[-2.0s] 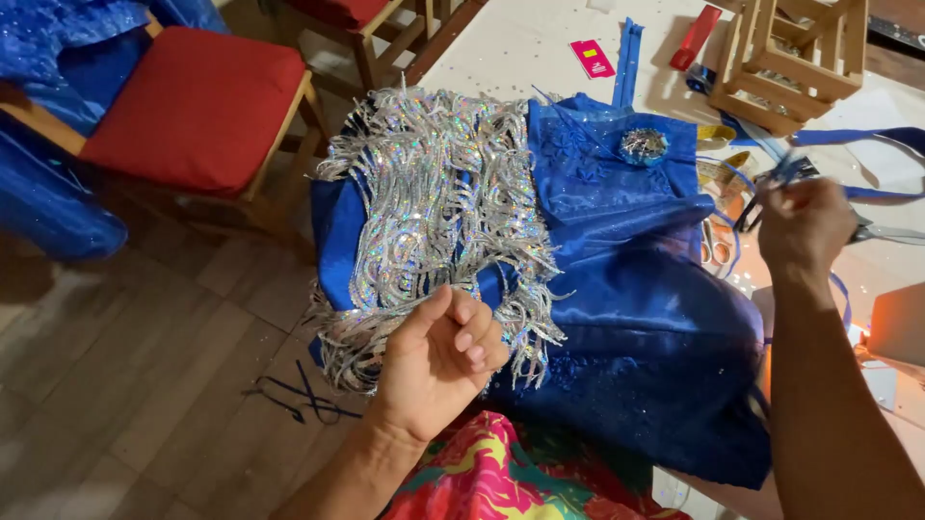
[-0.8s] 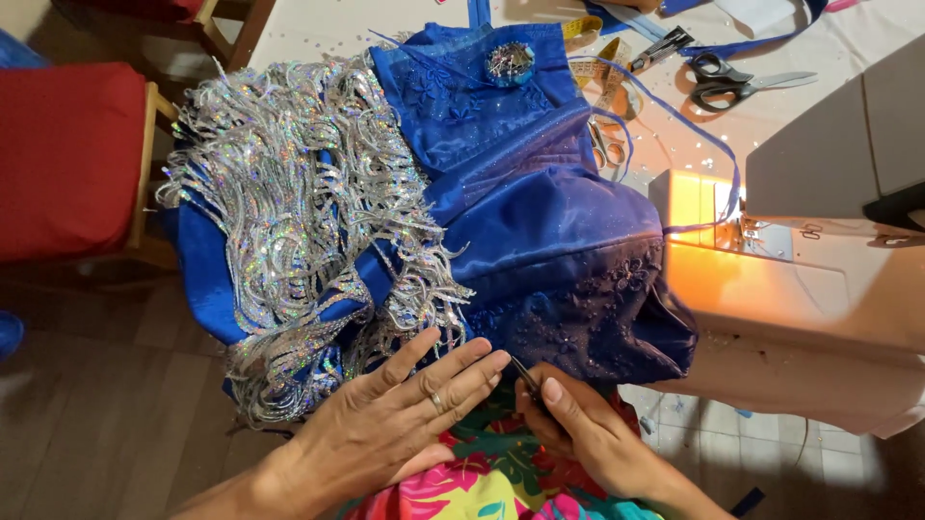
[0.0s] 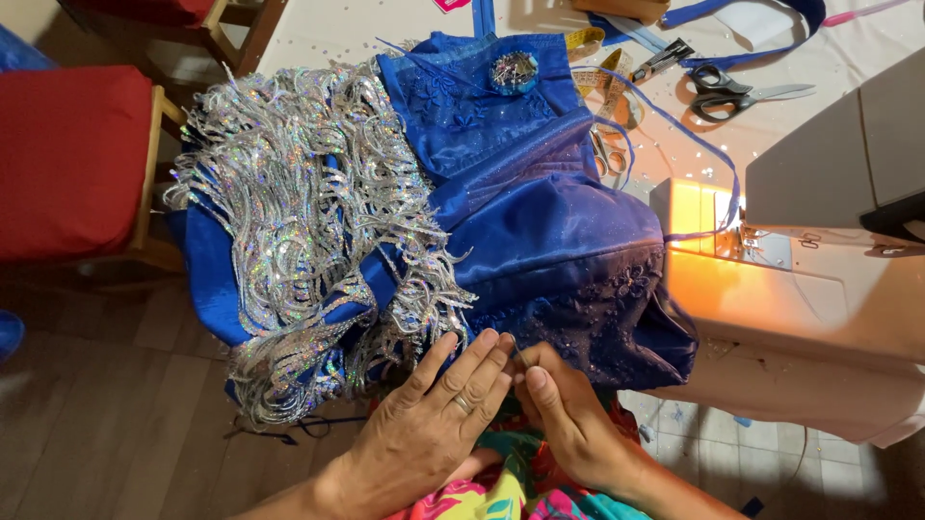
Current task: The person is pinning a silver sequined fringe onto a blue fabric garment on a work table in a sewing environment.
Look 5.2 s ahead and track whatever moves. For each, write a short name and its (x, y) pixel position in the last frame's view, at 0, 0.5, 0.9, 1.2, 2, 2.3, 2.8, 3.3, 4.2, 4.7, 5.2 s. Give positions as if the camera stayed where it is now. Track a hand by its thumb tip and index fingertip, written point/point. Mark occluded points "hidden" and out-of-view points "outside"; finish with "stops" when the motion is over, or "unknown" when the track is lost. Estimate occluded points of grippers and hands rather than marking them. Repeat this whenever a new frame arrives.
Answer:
blue-handled craft knife: (522, 361) (524, 361) (526, 362) (530, 362) (535, 358) (534, 353) (537, 357) (539, 350) (542, 354) (536, 353) (576, 230)
left hand: (504, 455)/(513, 368) (503, 455)/(513, 367) (500, 455)/(514, 364) (470, 448)/(513, 360) (458, 409)/(509, 357) (463, 409)/(511, 361) (458, 404)/(512, 361) (448, 398)/(509, 360) (461, 408)/(515, 363) (459, 408)/(508, 366) (464, 418)/(509, 384)
right hand: (534, 371)/(513, 394) (537, 367)/(522, 401) (537, 362)/(533, 407) (546, 363)/(530, 396) (557, 359)/(542, 401) (555, 359)/(549, 398) (560, 357)/(558, 406) (556, 355)/(582, 389) (563, 353)/(563, 400) (555, 355)/(564, 391) (568, 336)/(575, 371)

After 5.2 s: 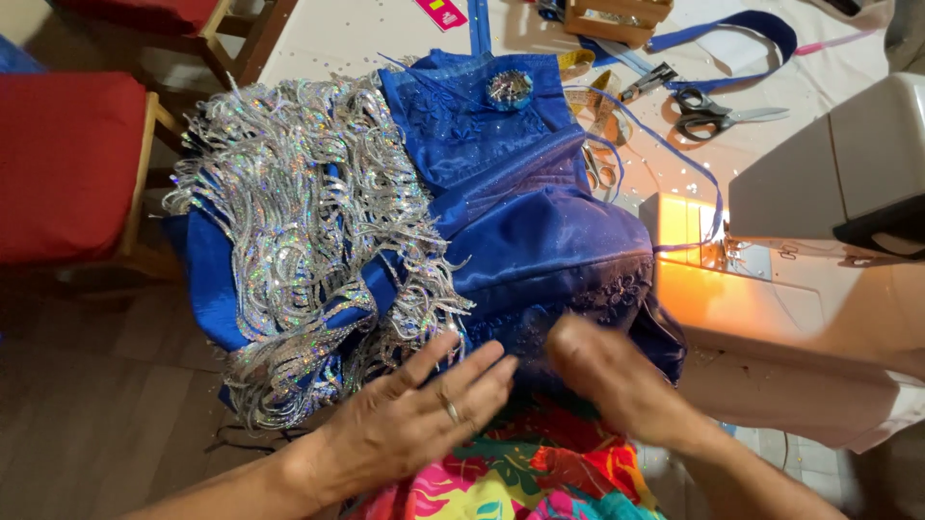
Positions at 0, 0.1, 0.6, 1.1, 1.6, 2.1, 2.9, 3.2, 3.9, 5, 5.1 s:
blue-handled craft knife: (569, 240) (573, 224) (592, 164) (609, 159) (627, 154) stops
blue satin bodice: (539, 238) (539, 238) (539, 238) (529, 215) (533, 240) (524, 232) (521, 225) (517, 223) (516, 217) stops
silver sequined fringe skirt: (314, 246) (314, 246) (314, 246) (315, 238) (323, 250) (332, 244) (336, 237) (334, 233) (339, 222) stops
round blue pincushion: (507, 90) (507, 90) (507, 90) (507, 90) (507, 90) (507, 90) (507, 90) (507, 90) (481, 71) (471, 71) (469, 64)
left hand: (466, 419)/(509, 385) (472, 450)/(503, 428) (405, 391)/(407, 375) (405, 179)/(399, 139) (393, 207)/(375, 174) (405, 101)/(402, 94) (413, 115)/(410, 112) (416, 97)/(407, 114) (407, 102)/(404, 110) stops
right hand: (565, 339)/(571, 373) (597, 245)/(566, 286) (602, 152)/(653, 125) (601, 150)/(617, 129) (520, 218)/(528, 218) (537, 91)/(542, 77) (503, 65)/(517, 48) (412, 139)/(407, 124) (463, 126)/(474, 97) (474, 86)/(492, 92) (475, 75)/(499, 84)

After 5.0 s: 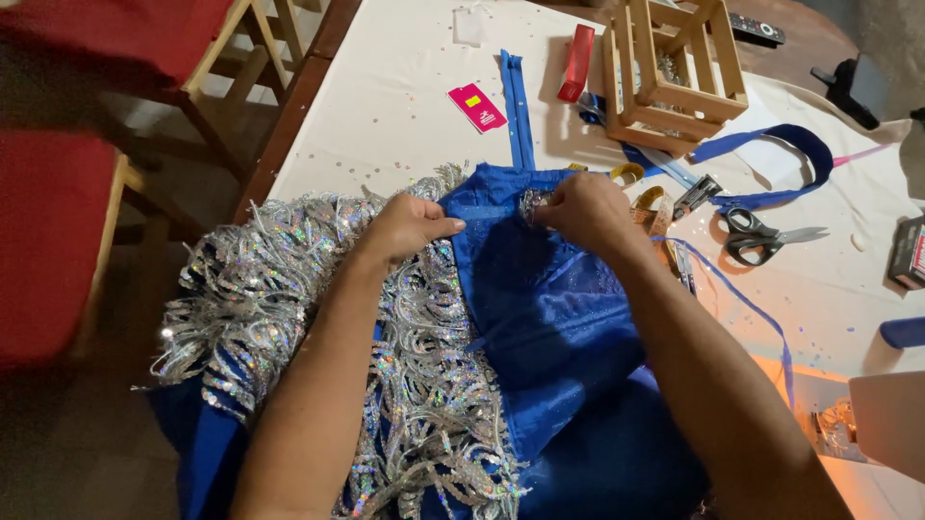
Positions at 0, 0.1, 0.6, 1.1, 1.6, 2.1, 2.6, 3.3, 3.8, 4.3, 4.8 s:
left hand: (461, 224)/(453, 235) (456, 226)/(447, 237) (459, 231)/(457, 231) (458, 220)/(454, 230) (460, 222)/(453, 219) (463, 226)/(457, 223) (462, 227)/(457, 222) (464, 222)/(455, 216) (459, 229)/(455, 225) (456, 230)/(453, 224) (455, 198)/(450, 213)
right hand: (530, 213)/(548, 217) (535, 206)/(557, 211) (524, 223)/(522, 219) (472, 273)/(457, 264) (474, 271)/(460, 260) (464, 274)/(463, 259) (465, 269)/(469, 253) (461, 268)/(461, 262) (462, 267)/(462, 264) (462, 259)/(460, 263) (491, 225)/(495, 232)

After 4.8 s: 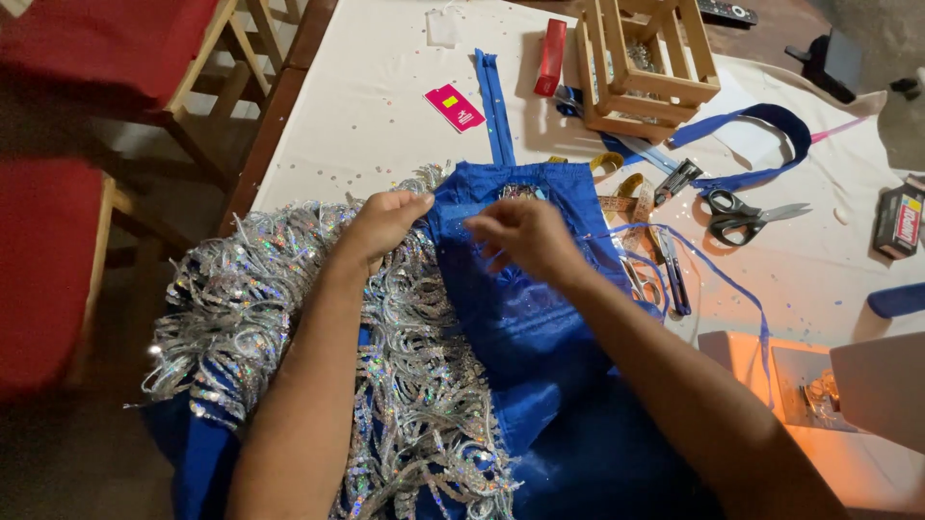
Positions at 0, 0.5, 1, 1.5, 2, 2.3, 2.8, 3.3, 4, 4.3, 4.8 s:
blue satin bodice: (567, 354) (563, 350) (567, 351) (566, 350) (565, 349) (566, 351) (570, 353) (580, 364) (582, 369) stops
left hand: (432, 198)/(429, 214) (447, 249)/(435, 238) (439, 243)/(435, 232) (441, 243)/(435, 234) (441, 241)/(436, 232) (442, 245)/(437, 235) (447, 246)/(442, 238) (466, 261)/(434, 249) (448, 280)/(424, 262) stops
right hand: (467, 223)/(473, 229) (506, 197)/(519, 196) (510, 195)/(525, 199) (511, 189)/(525, 194) (540, 182)/(537, 190) (532, 196)/(532, 169) (537, 176)/(534, 168) (497, 302)/(500, 295) (492, 279)/(490, 288) (476, 301)/(475, 308) (479, 288)/(481, 295)

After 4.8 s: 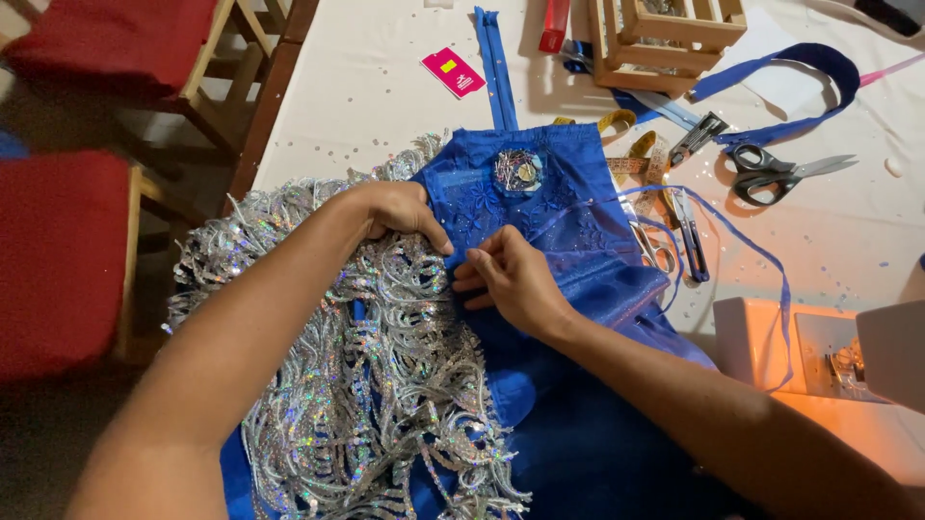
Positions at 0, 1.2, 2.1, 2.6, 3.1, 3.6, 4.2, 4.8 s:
silver sequined fringe skirt: (351, 339) (347, 336) (342, 333) (344, 333) (349, 338) (350, 348) (349, 352) (338, 364)
left hand: (440, 248)/(427, 230) (442, 249)/(426, 229) (439, 236)/(425, 218) (442, 246)/(420, 229) (438, 242)/(420, 216) (442, 234)/(411, 180) (447, 224)/(425, 202) (422, 289)/(450, 270)
right hand: (469, 250)/(473, 257) (458, 282)/(465, 283) (448, 282)/(452, 277) (447, 275)/(452, 276) (475, 280)/(478, 249) (698, 221)/(700, 192) (512, 449)/(505, 406) (482, 354)/(495, 330)

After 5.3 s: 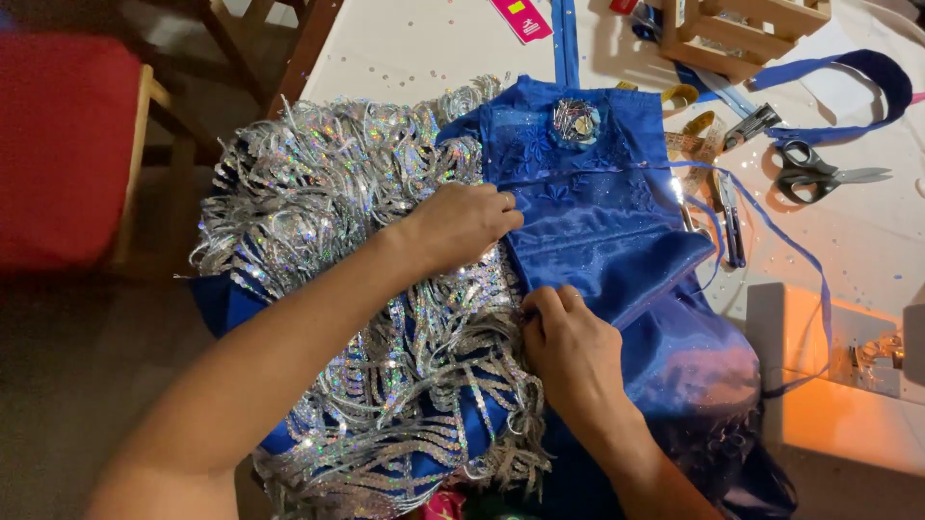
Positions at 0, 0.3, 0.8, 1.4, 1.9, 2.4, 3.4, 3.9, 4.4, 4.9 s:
blue satin bodice: (632, 285) (630, 287) (631, 289) (634, 293) (637, 299) (637, 305) (636, 296) (638, 300) stops
silver sequined fringe skirt: (373, 296) (372, 299) (371, 299) (368, 301) (368, 314) (374, 308) (376, 303) (378, 306) stops
left hand: (495, 232)/(509, 222) (509, 227)/(506, 232) (502, 225)/(497, 240) (497, 217)/(500, 220) (497, 219)/(500, 221) (498, 239)/(507, 239) (506, 233)/(506, 240) (518, 238)/(502, 249) (514, 244)/(496, 255) (512, 230)/(502, 248)
right hand: (536, 318)/(533, 313) (542, 326)/(538, 311) (550, 365)/(547, 335) (552, 390)/(566, 379) (520, 369)/(551, 388) (556, 429)/(558, 409) (526, 292)/(534, 290) (504, 290)/(527, 289) (519, 288)/(529, 294) (517, 283)/(531, 288)

